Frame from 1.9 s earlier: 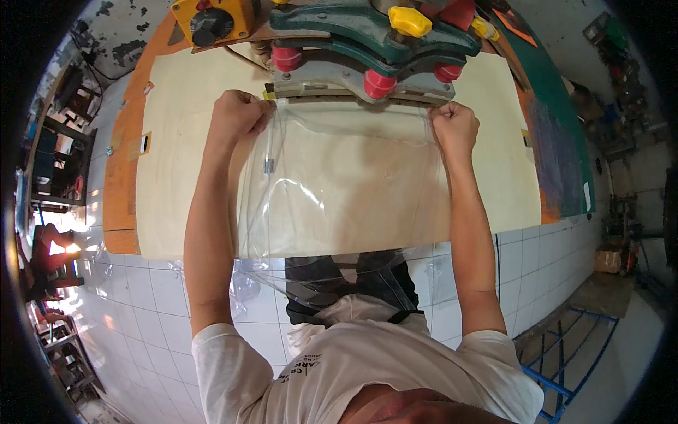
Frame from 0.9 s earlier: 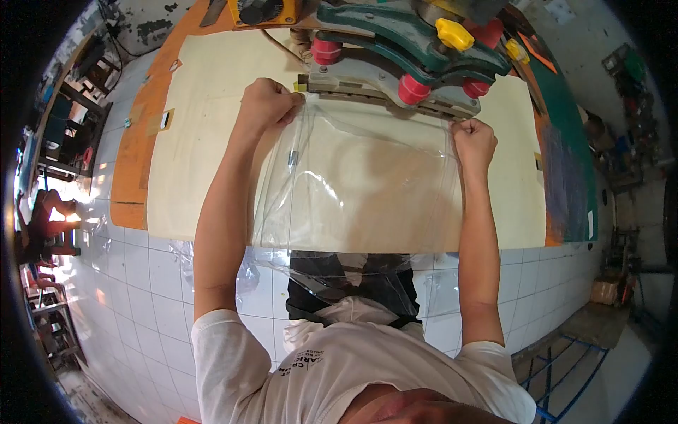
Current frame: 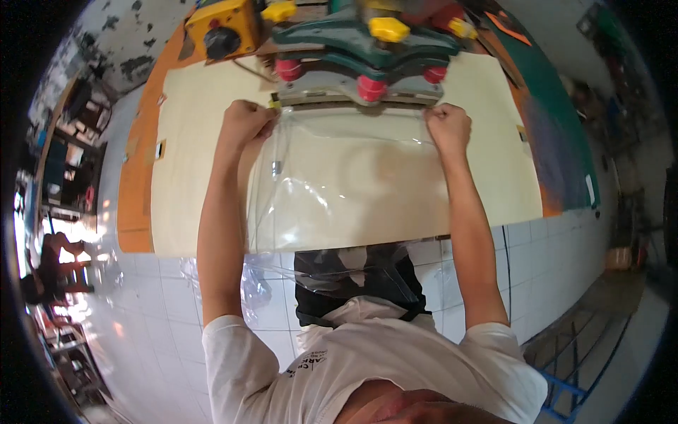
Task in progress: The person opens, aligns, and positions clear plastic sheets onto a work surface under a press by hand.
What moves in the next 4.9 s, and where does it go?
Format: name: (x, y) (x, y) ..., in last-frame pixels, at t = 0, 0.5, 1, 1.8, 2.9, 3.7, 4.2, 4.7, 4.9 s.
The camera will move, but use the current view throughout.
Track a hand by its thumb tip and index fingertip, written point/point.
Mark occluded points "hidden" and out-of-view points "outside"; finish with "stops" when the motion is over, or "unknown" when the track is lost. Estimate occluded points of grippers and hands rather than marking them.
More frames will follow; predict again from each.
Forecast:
left hand: (276, 112)/(265, 128) (236, 151)/(235, 166) unknown
right hand: (430, 112)/(434, 114) (478, 151)/(475, 163) (489, 170)/(483, 176) (490, 171)/(483, 177) (492, 171)/(484, 177) (492, 171)/(483, 178) (491, 170)/(482, 177) stops

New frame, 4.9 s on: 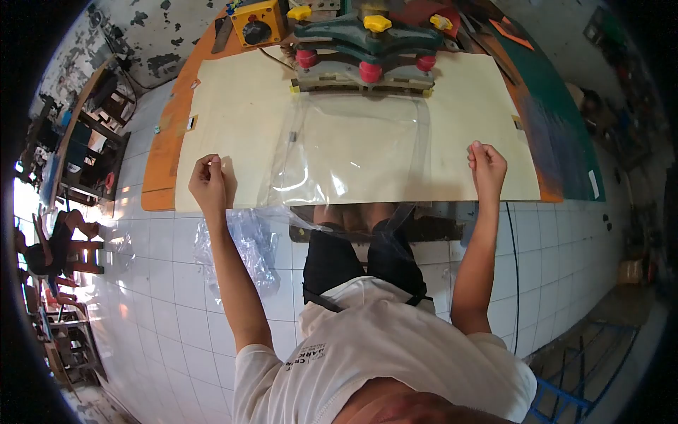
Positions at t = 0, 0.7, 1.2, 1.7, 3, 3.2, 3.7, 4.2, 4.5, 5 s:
clear plastic zipper pouch: (355, 152) (358, 154) (356, 155) (332, 166) (415, 211) (417, 213) (427, 221) (420, 240) (419, 240) (414, 238)
left hand: (215, 157)/(217, 158) (215, 160)/(218, 160) (216, 161)/(217, 162) (215, 162)/(218, 163) (346, 171)/(346, 169) (351, 162)/(350, 161) (382, 159)/(380, 150) (387, 164)/(385, 157) (379, 170)/(378, 164) (372, 165)/(372, 157)
right hand: (476, 142)/(470, 150) (422, 103)/(423, 112) (417, 107)/(422, 106) (416, 115)/(417, 110) (473, 115)/(474, 103) (467, 118)/(469, 102) (456, 137)/(457, 128) (433, 175)/(435, 166) (430, 184)/(432, 174) (426, 184)/(426, 174)

